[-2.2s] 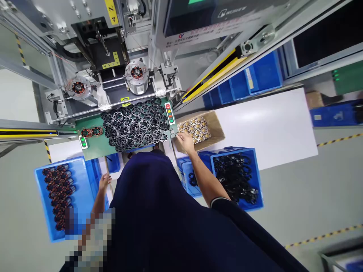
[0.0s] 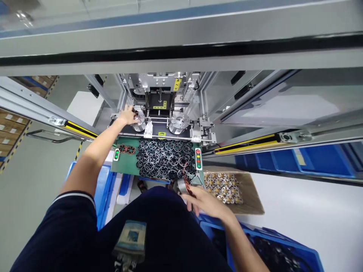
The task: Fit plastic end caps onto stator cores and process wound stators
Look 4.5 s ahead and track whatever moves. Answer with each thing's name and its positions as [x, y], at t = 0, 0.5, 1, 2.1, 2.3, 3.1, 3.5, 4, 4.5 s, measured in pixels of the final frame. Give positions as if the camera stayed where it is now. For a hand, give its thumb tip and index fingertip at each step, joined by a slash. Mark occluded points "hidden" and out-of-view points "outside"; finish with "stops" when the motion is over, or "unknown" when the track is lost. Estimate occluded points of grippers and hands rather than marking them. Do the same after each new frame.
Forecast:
copper-wound stator: [136, 114] [119, 166] hidden [120, 158] stops
copper-wound stator: [184, 186] [153, 182] [125, 162] [128, 160] stops
steel stator core with black end caps: hidden hidden hidden hidden [156, 167] [155, 182] [156, 188] [150, 181] [183, 128]
steel stator core with black end caps: hidden hidden hidden hidden [139, 163] [142, 158] [141, 163] [130, 166] [132, 182]
left hand: [140, 123]/[134, 118] [124, 168]/[122, 172] unknown
right hand: [178, 193]/[182, 199] [150, 190]/[151, 193] [129, 171]/[130, 165] [159, 179]/[158, 175] [153, 172]/[150, 168] [149, 189]/[162, 164] [166, 190]/[168, 169] [166, 173]/[167, 160] [182, 129]/[186, 119]

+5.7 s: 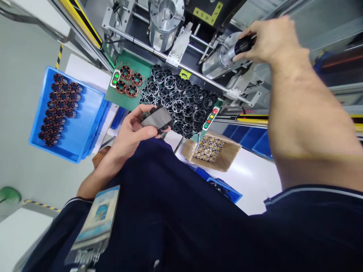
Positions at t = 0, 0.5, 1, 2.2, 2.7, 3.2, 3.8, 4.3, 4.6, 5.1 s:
steel stator core with black end caps: [243, 47] [239, 47] [233, 53] stops
steel stator core with black end caps: [157, 121] [162, 115] [160, 108] [165, 103] [165, 105] [168, 111] [167, 106] [171, 6] [176, 12] [179, 13]
left hand: [158, 119]/[155, 112] [146, 116]/[170, 113] [155, 106]/[164, 106] [165, 107]/[166, 90] [159, 116]/[154, 82] [155, 115]/[157, 98] [152, 121]/[148, 101] [123, 85]/[123, 87] [120, 99]/[117, 105] [121, 100]/[119, 106]

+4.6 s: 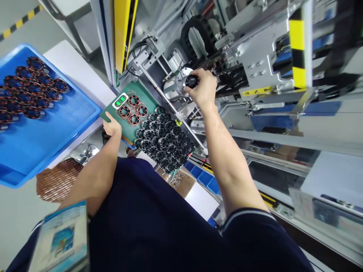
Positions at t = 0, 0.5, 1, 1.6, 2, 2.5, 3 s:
right hand: [180, 86]/[188, 74] [180, 88]/[188, 76] [182, 78]/[186, 72] [187, 54]/[182, 46] [183, 54]/[178, 53] [237, 97]/[221, 93] [212, 101]/[212, 102]

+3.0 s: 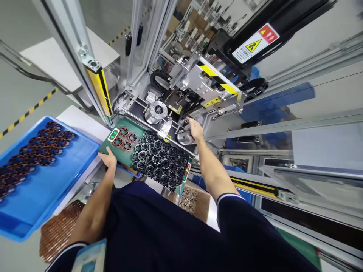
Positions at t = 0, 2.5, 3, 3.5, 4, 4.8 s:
copper-wound stator: [117, 141] [151, 235] [136, 239] [148, 247] [160, 256] [142, 229]
right hand: [186, 117]/[187, 118] [164, 261]/[165, 257] outside outside [170, 269]/[167, 256] outside

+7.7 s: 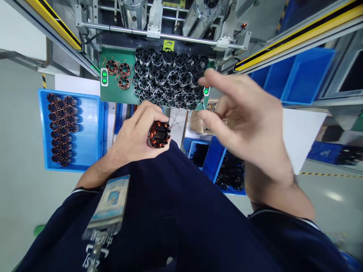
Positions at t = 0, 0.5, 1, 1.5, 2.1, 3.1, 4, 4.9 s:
copper-wound stator: [159, 134] [155, 144] [160, 139] [163, 142] [135, 147] [87, 126] [126, 94] [126, 94]
copper-wound stator: [124, 82] [124, 82] [124, 82] [124, 82] [124, 82] [113, 110] [158, 126] hidden
left hand: [170, 139]/[166, 124] [178, 184]/[176, 127] unknown
right hand: [190, 116]/[183, 95] [179, 140]/[184, 147] [179, 142]/[183, 147] [203, 153]/[196, 136] [159, 144]/[173, 150] [120, 117]/[126, 117] [157, 137]/[162, 139] [184, 147]/[172, 124]

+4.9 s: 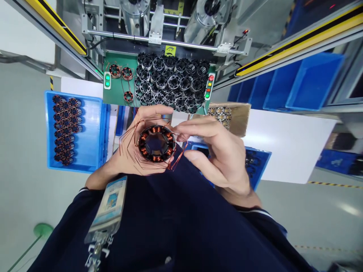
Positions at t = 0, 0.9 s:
right hand: [178, 151]/[166, 128] [168, 191]/[167, 190]

